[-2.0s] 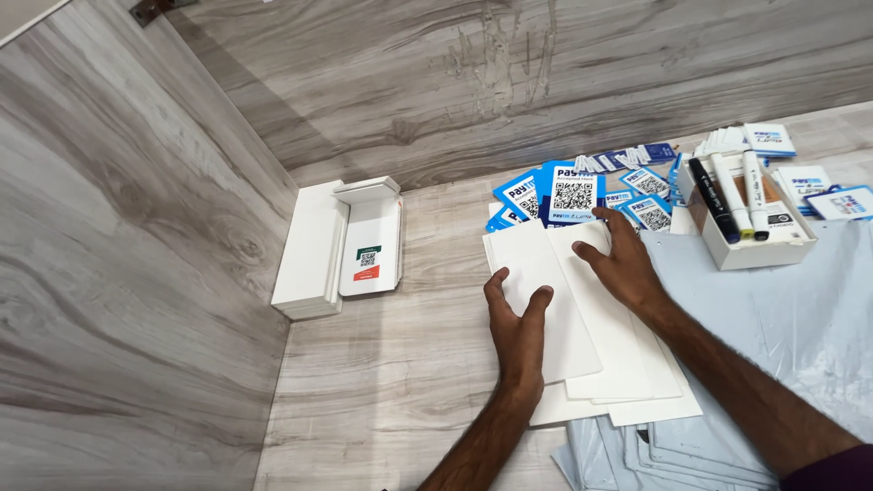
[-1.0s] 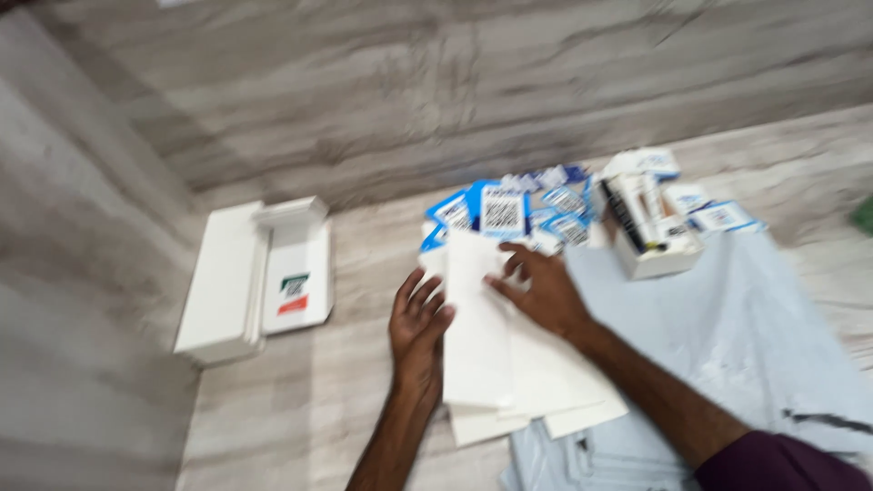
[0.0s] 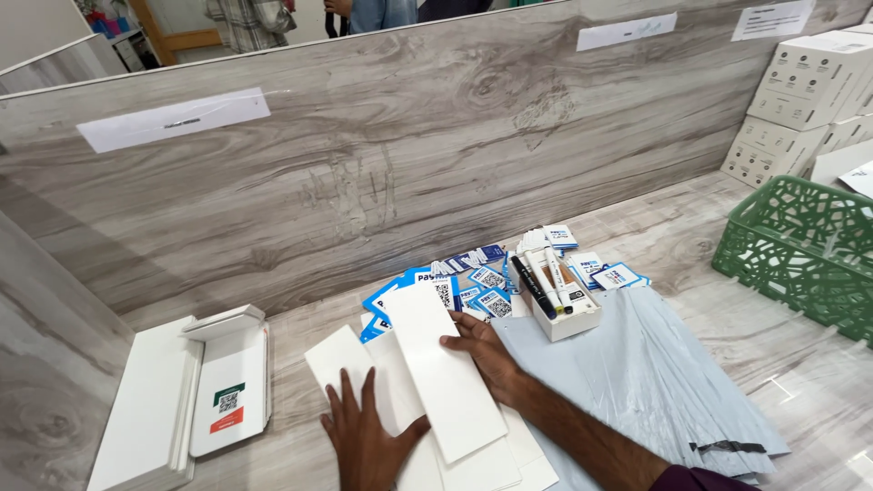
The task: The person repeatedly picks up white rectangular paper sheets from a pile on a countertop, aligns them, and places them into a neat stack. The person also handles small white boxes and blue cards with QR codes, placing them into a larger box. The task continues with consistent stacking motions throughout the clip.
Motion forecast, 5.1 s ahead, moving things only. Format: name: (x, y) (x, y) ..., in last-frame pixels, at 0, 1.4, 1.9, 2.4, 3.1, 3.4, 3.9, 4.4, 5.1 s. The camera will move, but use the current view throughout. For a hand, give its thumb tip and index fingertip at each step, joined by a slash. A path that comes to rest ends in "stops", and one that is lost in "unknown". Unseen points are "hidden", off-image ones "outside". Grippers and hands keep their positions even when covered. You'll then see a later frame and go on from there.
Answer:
bunch of white rectangular sheets: (445, 370) (437, 371) (437, 357) (450, 345) (450, 353) (443, 350) (441, 356) (441, 352) (460, 402)
white rectangular sheet: (352, 396) (330, 363) (400, 368) (464, 433) (468, 440) (464, 440) (468, 455) (471, 447) (486, 456)
white rectangular sheet: hidden hidden hidden (397, 400) (372, 417) (344, 407) (399, 421) (390, 424) (367, 381)
left hand: (435, 419)/(367, 370) (337, 390)/(341, 370) (395, 386)/(378, 362) (403, 412)/(367, 365) (347, 404)/(321, 384) (310, 392)/(305, 369) (368, 387)/(355, 370) (373, 387)/(378, 377) (364, 392)/(352, 389)
right hand: (442, 343)/(444, 318) (442, 339)/(443, 314) (442, 352)/(447, 313) (455, 339)/(459, 306) (450, 344)/(454, 311) (447, 344)/(453, 306) (429, 358)/(429, 326) (440, 347)/(434, 318) (432, 343)/(418, 334)

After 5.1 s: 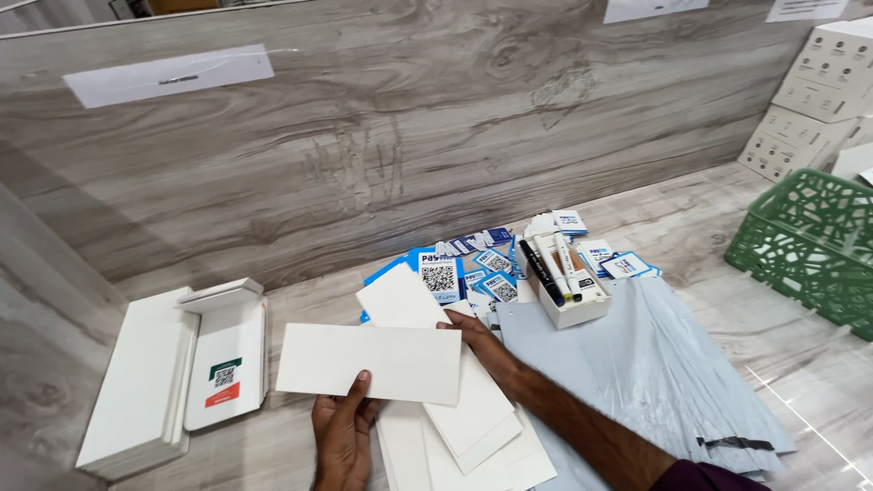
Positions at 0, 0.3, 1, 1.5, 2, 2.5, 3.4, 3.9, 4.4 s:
bunch of white rectangular sheets: (464, 389) (452, 365) (450, 354) (450, 351) (462, 356) (415, 368) (417, 381) (387, 328) (463, 291)
white rectangular sheet: (370, 363) (349, 360) (334, 355) (325, 382) (401, 362) hidden hidden hidden hidden
left hand: (366, 374)/(353, 371) (347, 373)/(339, 373) (375, 381)/(340, 365) (337, 379)/(365, 393) (387, 377)/(379, 363) (387, 389)/(364, 357) (406, 380)/(369, 349) (405, 378)/(383, 353) (444, 408)/(390, 355)
right hand: (438, 328)/(423, 318) (448, 324)/(436, 309) (442, 330)/(441, 310) (447, 336)/(461, 311) (440, 336)/(448, 312) (437, 339)/(430, 327) (421, 362)/(425, 321) (423, 365)/(425, 321) (474, 321)/(479, 290)

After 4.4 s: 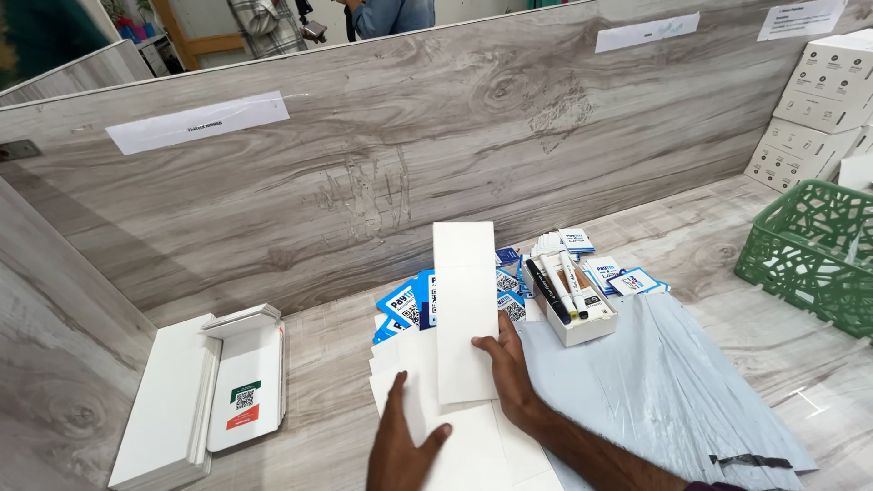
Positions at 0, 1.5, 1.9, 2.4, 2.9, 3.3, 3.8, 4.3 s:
bunch of white rectangular sheets: (465, 312) (441, 353) (430, 339) (474, 327) (457, 336) (434, 363) (401, 336) (435, 304)
white rectangular sheet: (416, 416) (394, 391) hidden hidden hidden hidden hidden hidden
white rectangular sheet: hidden hidden hidden (413, 417) (371, 408) (366, 398) hidden hidden
left hand: (451, 428)/(397, 377) (384, 392)/(368, 370) (417, 400)/(387, 368) (403, 423)/(358, 378) (340, 397)/(323, 372) (350, 392)/(339, 370) (402, 385)/(371, 356) (474, 428)/(394, 387)
right hand: (476, 340)/(481, 311) (441, 374)/(456, 336) (441, 367)/(454, 320) (476, 338)/(496, 307) (462, 351)/(473, 314) (443, 371)/(460, 334) (432, 386)/(436, 334) (457, 353)/(470, 314)

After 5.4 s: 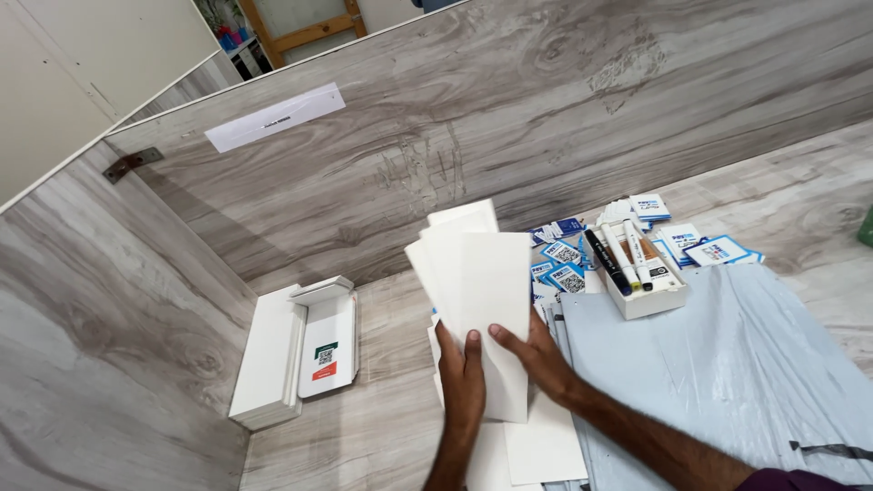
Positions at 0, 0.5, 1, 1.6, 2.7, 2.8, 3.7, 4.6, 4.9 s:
bunch of white rectangular sheets: (480, 307) (496, 325) (473, 306) (548, 272) (473, 321) (461, 316) (421, 316) (411, 327) (430, 318)
white rectangular sheet: (543, 430) (543, 430) (543, 430) (514, 389) hidden hidden hidden hidden hidden
left hand: (468, 329)/(445, 311) (475, 337)/(456, 309) (479, 350)/(448, 325) (540, 407)/(475, 335) (455, 357)/(436, 331) (455, 355)/(436, 332) (453, 353)/(416, 339) (477, 358)/(404, 343) (452, 355)/(419, 344)
right hand: (499, 320)/(509, 292) (490, 339)/(512, 289) (476, 348)/(493, 307) (532, 290)/(557, 272) (479, 356)/(490, 311) (475, 358)/(487, 319) (471, 362)/(471, 338) (476, 394)/(474, 376) (472, 382)/(473, 356)

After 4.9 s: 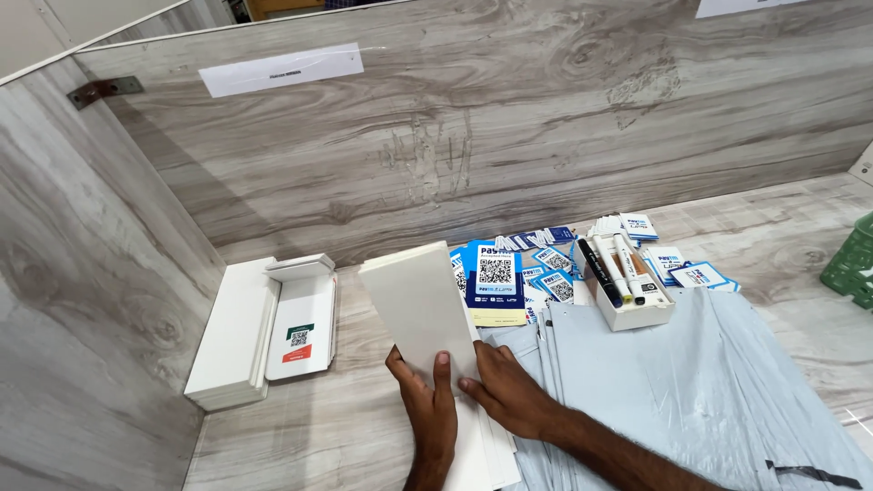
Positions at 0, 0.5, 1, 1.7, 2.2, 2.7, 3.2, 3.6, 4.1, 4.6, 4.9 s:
bunch of white rectangular sheets: (421, 314) (457, 300) (321, 362) (236, 331) (228, 331) (222, 330) (245, 328) stops
white rectangular sheets: hidden hidden (419, 402) (419, 402) (419, 402) (419, 402) (419, 402) (488, 372) (513, 388) (530, 322) (516, 328)
white rectangular sheet: hidden hidden hidden hidden hidden hidden hidden hidden hidden (471, 398) (435, 398)
left hand: (446, 354)/(408, 340) (423, 362)/(419, 332) (447, 377)/(440, 358) (456, 389)/(456, 366) (461, 390)/(459, 367) (463, 390)/(460, 362) (494, 412)/(462, 367) (484, 414)/(446, 364) (460, 309)/(428, 289) (486, 397)/(432, 341) (464, 383)/(406, 327)
right hand: (462, 385)/(464, 357) (481, 367)/(486, 323) (350, 393)/(351, 375) (246, 392)/(273, 330) (236, 391)/(273, 314) (229, 400)/(257, 328) (413, 380)/(411, 343) (497, 345)/(496, 323) (492, 353)/(482, 367) (534, 316)/(531, 294) (526, 326)/(527, 298)

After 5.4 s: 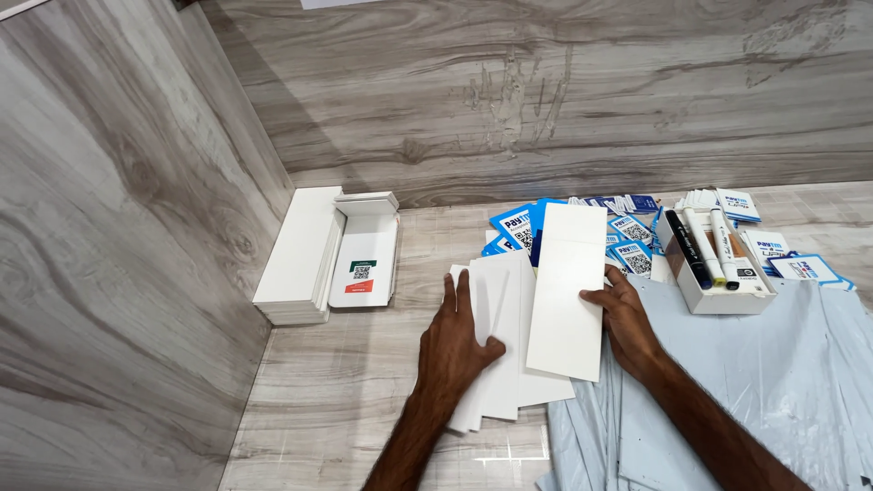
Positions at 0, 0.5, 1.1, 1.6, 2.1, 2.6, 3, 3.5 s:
white rectangular sheets: (567, 291) (568, 291) (597, 291) (573, 313) (579, 311) (586, 312) (587, 313) (566, 337)
white rectangular sheet: (475, 344) (456, 306) hidden hidden hidden hidden hidden hidden
white rectangular sheet: hidden (510, 333) (516, 327) (515, 332) (510, 331) (481, 314) (480, 316) (521, 303)
left hand: (493, 347)/(456, 276) (430, 298)/(418, 270) (532, 352)/(466, 292) (552, 357)/(486, 281) (537, 396)/(521, 301) (489, 345)/(441, 286) (480, 317)/(461, 291) (508, 316)/(484, 288)
right hand: (583, 295)/(589, 267) (582, 294)/(587, 264) (610, 288)/(608, 261) (585, 302)/(577, 270) (590, 301)/(575, 269) (588, 301)/(576, 272) (585, 302)/(576, 272) (559, 306)/(573, 266)

